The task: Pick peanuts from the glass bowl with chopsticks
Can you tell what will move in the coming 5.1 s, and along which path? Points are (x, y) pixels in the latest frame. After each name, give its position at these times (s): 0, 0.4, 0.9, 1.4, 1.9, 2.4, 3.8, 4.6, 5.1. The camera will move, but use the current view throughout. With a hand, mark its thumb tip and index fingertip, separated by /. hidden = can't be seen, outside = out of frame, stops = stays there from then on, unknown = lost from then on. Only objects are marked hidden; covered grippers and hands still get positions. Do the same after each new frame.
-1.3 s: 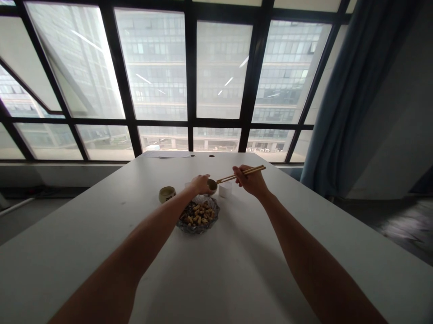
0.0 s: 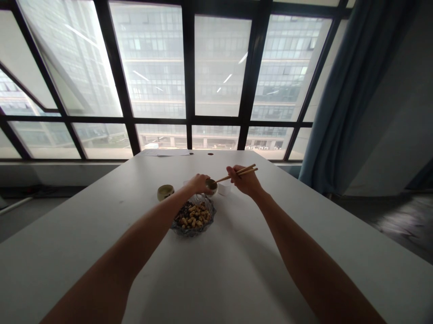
wooden chopsticks: (236, 175) (232, 177) (217, 186) (223, 180) (223, 180) (233, 176) (207, 191) (213, 188) (214, 183)
left hand: (212, 193)/(211, 183) (208, 190)/(207, 178) (169, 190)/(162, 180) (170, 201)/(164, 187) stops
right hand: (226, 167)/(230, 179) (222, 167)/(226, 181) (209, 176)/(216, 187) (213, 174)/(217, 184) (214, 172)/(218, 182) (224, 169)/(226, 178) (197, 188)/(204, 196) (202, 186)/(209, 194) (204, 178)/(207, 187)

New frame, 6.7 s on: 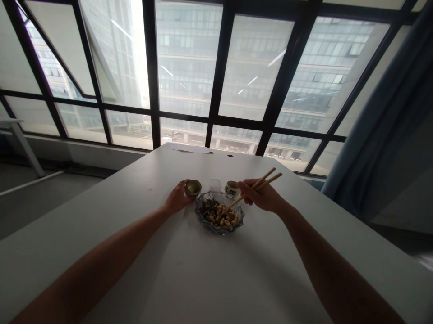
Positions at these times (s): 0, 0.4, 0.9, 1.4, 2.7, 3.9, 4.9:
wooden chopsticks: (252, 192) (249, 189) (250, 187) (255, 186) (263, 183) (272, 177) (286, 176)
left hand: (194, 196)/(190, 180) (195, 195)/(188, 180) (195, 193)/(188, 182) (195, 194)/(188, 181) (213, 188)/(209, 173) (215, 185)/(209, 173) (233, 193)/(232, 175)
right hand: (237, 182)/(243, 197) (236, 182)/(241, 195) (242, 177)/(244, 190) (248, 174)/(247, 188) (259, 171)/(256, 184) (270, 165)/(264, 177) (283, 164)/(276, 176)

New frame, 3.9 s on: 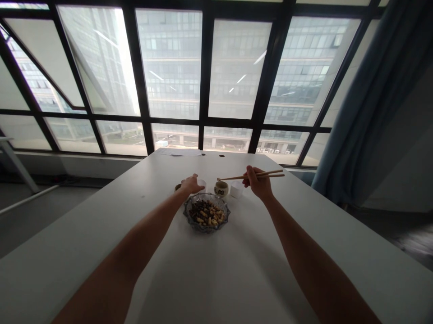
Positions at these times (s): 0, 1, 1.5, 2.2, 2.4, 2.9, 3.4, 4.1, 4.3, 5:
wooden chopsticks: (251, 176) (263, 174) (263, 176) (262, 175) (265, 173) (240, 185) (242, 184) (239, 192) (238, 194) (238, 198)
left hand: (205, 187)/(199, 176) (223, 193)/(221, 176) (240, 192)/(236, 175) (239, 195)/(239, 178) (231, 189)/(233, 177) (186, 189)/(180, 179) (187, 197)/(180, 184) (186, 198)/(179, 184) (186, 195)/(178, 184) (187, 194)/(179, 185)
right hand: (247, 166)/(245, 177) (259, 163)/(256, 175) (257, 165)/(259, 177) (257, 165)/(258, 177) (262, 161)/(259, 174) (230, 179)/(234, 190) (238, 173)/(239, 185) (239, 180)/(240, 190) (238, 183)/(239, 193) (241, 187)/(241, 196)

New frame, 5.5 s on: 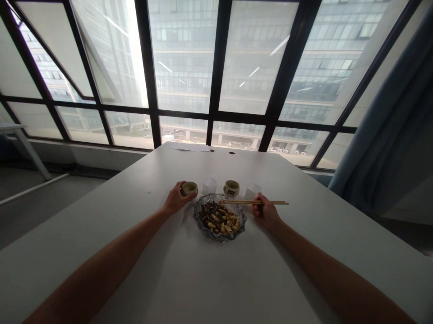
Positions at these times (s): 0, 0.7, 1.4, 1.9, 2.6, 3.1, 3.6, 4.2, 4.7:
wooden chopsticks: (254, 202) (254, 205) (254, 211) (256, 202) (256, 204) (253, 203) (265, 196) (272, 192) (278, 195)
small translucent plastic cup: (209, 187) (209, 187) (210, 184) (213, 178) (209, 182) stops
left hand: (196, 193)/(187, 183) (198, 192)/(191, 178) (212, 188)/(208, 174) (207, 184)/(216, 171) (209, 185)/(208, 173) (223, 186)/(220, 174) (234, 194)/(235, 179) (233, 194)/(235, 177) (235, 193)/(231, 179)
right hand: (257, 189)/(257, 200) (255, 192)/(254, 202) (240, 205)/(244, 215) (256, 191)/(250, 200) (256, 194)/(249, 202) (254, 191)/(254, 202) (267, 185)/(266, 195) (272, 182)/(263, 189) (276, 179)/(266, 196)

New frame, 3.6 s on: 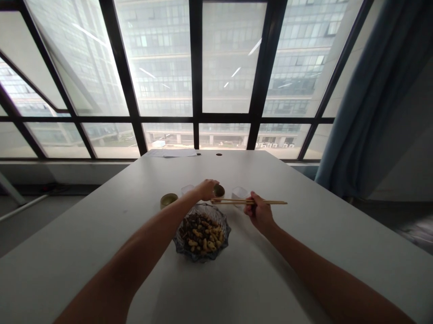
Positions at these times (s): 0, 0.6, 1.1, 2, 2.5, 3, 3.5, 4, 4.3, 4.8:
wooden chopsticks: (249, 202) (255, 197) (259, 201) (245, 205) (241, 211) stops
left hand: (220, 201)/(220, 185) (219, 202)/(219, 182) (221, 200)/(216, 185) (176, 204)/(169, 191) (178, 211)/(171, 193) (177, 211)/(174, 194) (175, 201)/(164, 191) (177, 199)/(169, 186) (193, 195)/(186, 180) (192, 197)/(189, 179)
right hand: (250, 189)/(250, 200) (253, 186)/(247, 193) (255, 184)/(248, 202) (243, 191)/(240, 205) (243, 195)/(240, 210) stops

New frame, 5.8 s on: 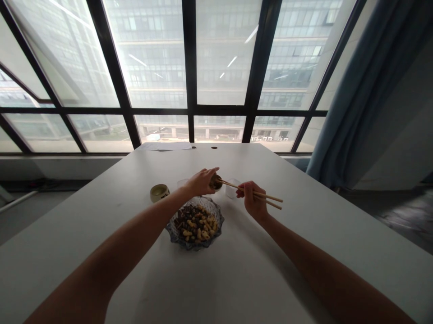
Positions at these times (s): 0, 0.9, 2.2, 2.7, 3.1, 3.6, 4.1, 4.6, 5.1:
wooden chopsticks: (250, 193) (235, 197) (236, 196) (237, 194) (238, 194) (241, 194) (259, 183) (258, 189) (257, 185)
green ceramic teacup: (216, 182) (209, 187) (209, 187) (209, 187) (209, 187) (209, 187) (211, 185) (219, 182) (215, 185)
left hand: (214, 192)/(219, 168) (192, 183)/(190, 173) (165, 199)/(156, 186) (166, 204)/(159, 187) (165, 201)/(157, 187) (173, 186)/(166, 175) (215, 193)/(208, 179) (217, 192)/(220, 174) (218, 194)/(213, 180)
right hand: (245, 182)/(239, 189) (225, 191)/(226, 201) (230, 184)/(230, 197) (232, 182)/(230, 195) (236, 180)/(234, 193) (239, 178)/(236, 192) (261, 168)/(252, 181) (252, 176)/(243, 186) (254, 170)/(246, 185)

